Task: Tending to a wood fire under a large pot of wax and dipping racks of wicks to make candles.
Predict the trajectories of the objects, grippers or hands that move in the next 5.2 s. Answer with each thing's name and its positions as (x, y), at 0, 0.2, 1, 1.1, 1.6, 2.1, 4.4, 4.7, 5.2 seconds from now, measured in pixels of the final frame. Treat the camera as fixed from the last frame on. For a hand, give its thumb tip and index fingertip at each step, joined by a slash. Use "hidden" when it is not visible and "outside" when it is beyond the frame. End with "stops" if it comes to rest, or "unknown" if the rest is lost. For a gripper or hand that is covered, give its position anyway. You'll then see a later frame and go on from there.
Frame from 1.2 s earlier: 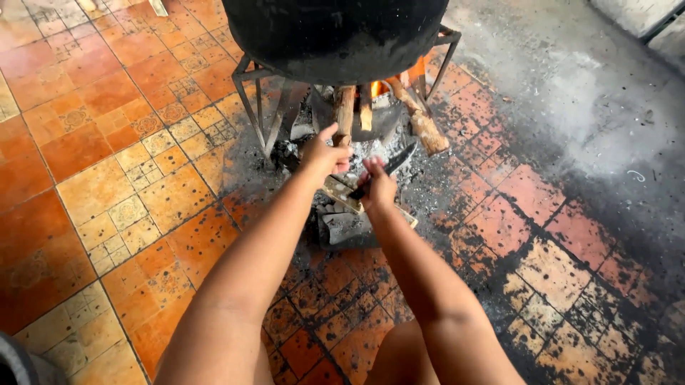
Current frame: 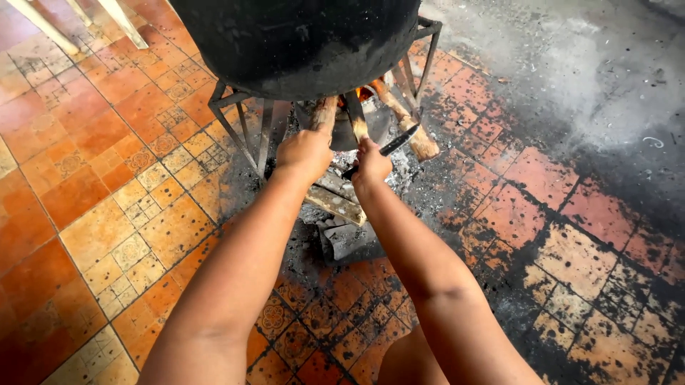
black-handled knife: (387, 148) (399, 137) (435, 188) (440, 177) (464, 123) (436, 117) (330, 286) (307, 291) (311, 289)
thick-ended tan firewood log: (409, 124) (409, 124) (409, 124) (409, 124) (426, 112) (405, 110) hidden hidden hidden
left hand: (329, 146)/(325, 141) (330, 141)/(329, 137) (340, 151)/(330, 127) (335, 152)/(329, 129) (212, 289)/(208, 264) (181, 321)/(178, 299) outside outside outside
right hand: (363, 137)/(368, 146) (368, 130)/(371, 139) (421, 170)/(425, 179) (424, 158)/(432, 168) (436, 130)/(436, 131) (413, 125)/(415, 131) (328, 309)/(328, 283) (302, 320)/(308, 306) (316, 323)/(309, 300)

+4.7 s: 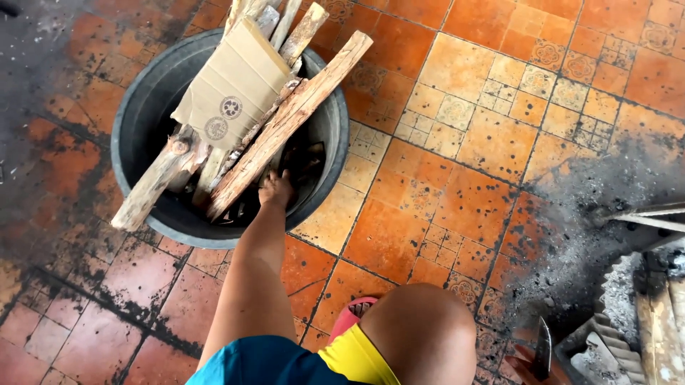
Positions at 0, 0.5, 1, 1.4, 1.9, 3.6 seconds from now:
black-handled knife: (543, 349) (547, 353) outside outside outside outside
pale bark-covered split wood piece: hidden (284, 165) (429, 164) outside outside outside
left hand: (285, 186)/(287, 174) (275, 181)/(271, 178) (358, 187)/(363, 178) (636, 357)/(634, 357) (621, 376)/(625, 360) (462, 295)/(461, 278)
right hand: (512, 355)/(515, 345) (519, 374)/(524, 344) (611, 379)/(599, 356) outside outside outside

